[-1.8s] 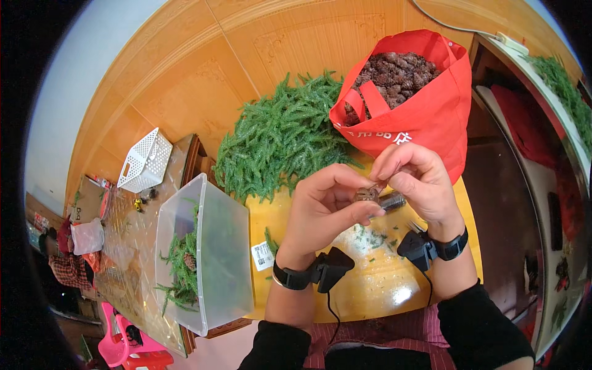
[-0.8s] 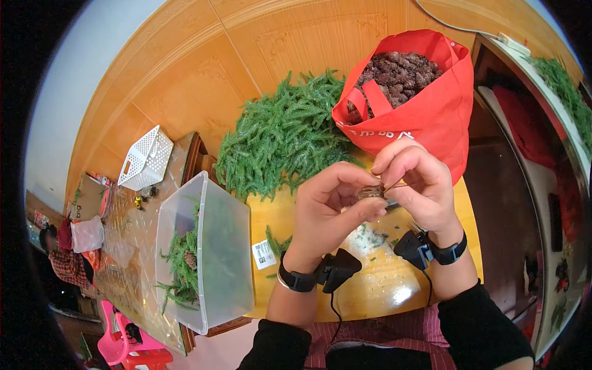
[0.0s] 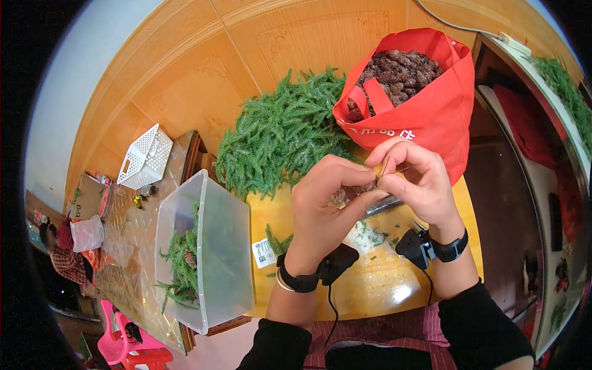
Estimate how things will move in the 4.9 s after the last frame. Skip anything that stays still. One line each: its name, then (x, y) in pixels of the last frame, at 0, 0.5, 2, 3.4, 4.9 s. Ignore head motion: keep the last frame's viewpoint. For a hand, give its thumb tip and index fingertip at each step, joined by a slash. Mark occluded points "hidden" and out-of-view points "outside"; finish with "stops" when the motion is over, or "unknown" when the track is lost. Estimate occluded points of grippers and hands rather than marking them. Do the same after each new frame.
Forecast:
small pine cone with wire: (359, 190) (362, 187) (388, 292) (405, 306) (410, 315)
yellow and black needle-nose pliers: (419, 227) (419, 227) (439, 276) (470, 244) (472, 296)
left hand: (381, 197)/(369, 179) (381, 198)/(372, 177) (378, 299)/(383, 278) (400, 312)/(405, 285) (406, 306)/(406, 302)
right hand: (383, 182)/(387, 175) (388, 180)/(388, 173) (445, 306)/(451, 295) (429, 297)/(437, 270) (421, 311)/(440, 308)

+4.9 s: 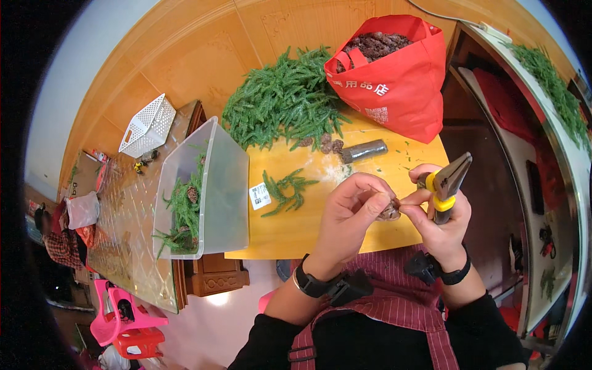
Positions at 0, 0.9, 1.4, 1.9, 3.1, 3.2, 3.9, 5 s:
small pine cone with wire: (389, 209) (372, 190) (375, 189) (377, 192) (376, 180) (376, 180) (373, 182) (390, 197)
yellow and black needle-nose pliers: (442, 191) (432, 191) (422, 202) (424, 204) (414, 205) (415, 204) (414, 205) (421, 186)
left hand: (384, 198)/(384, 195) (361, 185)/(369, 178) (365, 187)/(364, 181) (364, 185)/(378, 183) (371, 190)/(368, 180) (373, 190)/(370, 177) (377, 192)/(371, 177) (383, 199)/(390, 177)
right hand: (400, 208)/(416, 203) (437, 217)/(431, 202) (426, 232)/(434, 215) (426, 227)/(439, 217) (418, 231)/(420, 222) (419, 231)/(420, 222) (424, 233)/(418, 222) (423, 212)/(426, 195)

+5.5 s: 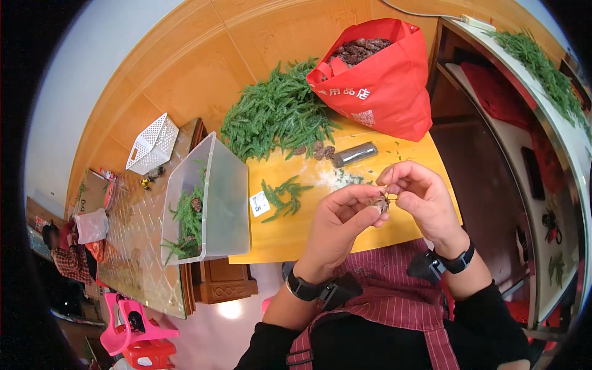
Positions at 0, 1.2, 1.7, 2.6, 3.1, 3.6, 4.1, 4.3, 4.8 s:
small pine cone with wire: (380, 203) (383, 206) (378, 205) (377, 204) (379, 210) (384, 207) (367, 223) (374, 227) (373, 231)
yellow and black needle-nose pliers: hidden hidden hidden (414, 187) (406, 184) (393, 179) stops
left hand: (374, 211)/(378, 188) (388, 219)/(386, 195) (385, 216)/(382, 193) (360, 192)/(383, 184) (362, 196)/(384, 190) (370, 205)/(376, 191) (360, 221)/(360, 193) (369, 229)/(370, 196) (368, 231)/(376, 207)
right hand: (394, 203)/(386, 178) (413, 185)/(400, 185) (403, 184)/(399, 181) (417, 202)/(417, 186) (399, 197)/(396, 192) (396, 198)/(395, 195) (376, 217)/(379, 211) (380, 220)/(384, 213) (390, 212)/(390, 205)

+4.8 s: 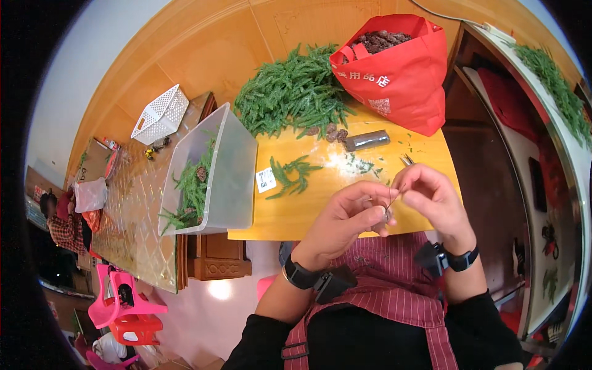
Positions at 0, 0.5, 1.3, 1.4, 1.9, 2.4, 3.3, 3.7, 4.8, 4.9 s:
small pine cone with wire: (385, 214) (370, 201) (366, 179) (366, 180) (367, 187) (370, 183) (362, 175) (377, 185) (368, 206) (375, 207)
yellow and black needle-nose pliers: (410, 164) (422, 181) (419, 198) (419, 198) (422, 200) (423, 200) (435, 190) (435, 184) (423, 180) (423, 180)
left hand: (381, 211)/(390, 189) (379, 212)/(376, 182) (357, 183)/(357, 167) (360, 184)/(357, 167) (354, 175)/(369, 173) (374, 191)/(370, 172) (369, 185)/(361, 167) (380, 193)/(366, 172) (176, 232)/(191, 234) (175, 222)/(200, 226)
right hand: (402, 197)/(403, 189) (428, 199)/(434, 187) (430, 229)/(428, 217) (429, 228)/(427, 217) (428, 224)/(438, 218) (429, 222)/(439, 220) (444, 224)/(441, 213) (440, 206)/(446, 195) (368, 187)/(353, 189) (375, 188)/(360, 190)

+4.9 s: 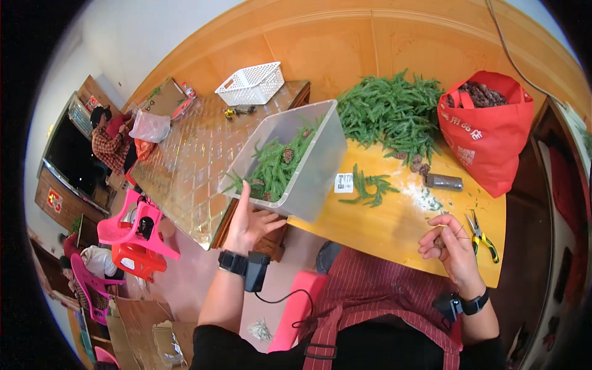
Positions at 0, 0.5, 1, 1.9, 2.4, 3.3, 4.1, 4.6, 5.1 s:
small pine cone with wire: (439, 241) (452, 248) (453, 253) (460, 244) (449, 243) (453, 244) (451, 238) (452, 246) (461, 251)
clear plastic bin of greenery: (286, 159) (273, 134) (273, 141) (278, 144) (288, 137) stops
green artificial pine sprig: (369, 188) (369, 188) (369, 188) (369, 188) (369, 188) (425, 199) (436, 211) (437, 215) (438, 223)
left hand: (245, 184)/(262, 197) (251, 187)/(257, 175) (257, 171)/(264, 165) (258, 167)/(266, 166) (340, 204)/(349, 202) (408, 202)/(415, 186) (436, 211)/(435, 202) (433, 223)/(445, 203) (440, 229)/(449, 210)
right hand: (446, 225)/(432, 222) (458, 232)/(446, 235) (458, 238)/(446, 240) (466, 231)/(455, 231) (449, 243)/(449, 229) (452, 250)/(448, 235) (450, 245)/(450, 229) (451, 252)/(452, 233) (456, 259)/(449, 245)

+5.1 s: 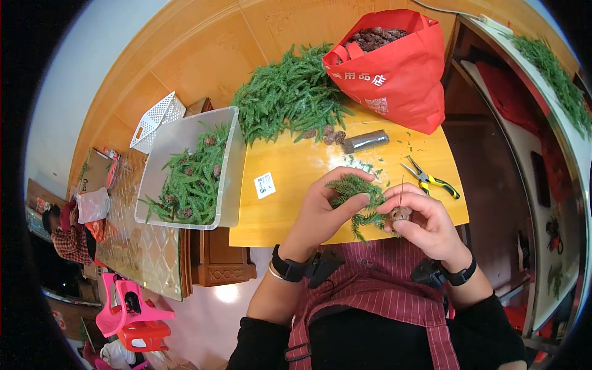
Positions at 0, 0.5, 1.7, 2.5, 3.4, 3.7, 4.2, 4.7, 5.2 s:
small pine cone with wire: (400, 216) (403, 214) (385, 218) (384, 203) (383, 196) (384, 195) (384, 197) (388, 205) (392, 213)
green artificial pine sprig: (359, 197) (363, 195) (374, 182) (375, 184) (374, 180) (376, 182) (376, 186) (374, 200) (381, 210)
left hand: (365, 201)/(368, 177) (364, 199)/(358, 177) (363, 192)/(355, 181) (372, 195)/(365, 175) (368, 187)/(360, 179) (371, 191)/(365, 183) (373, 197)/(371, 183) (386, 223)/(378, 195) (389, 228)/(390, 207)
right hand: (397, 225)/(383, 214) (401, 223)/(386, 211) (391, 224)/(388, 206) (387, 214)/(399, 194) (383, 210)/(397, 195) (384, 208)/(398, 194) (389, 207)/(407, 193) (398, 213)/(402, 199) (413, 213)/(413, 172)

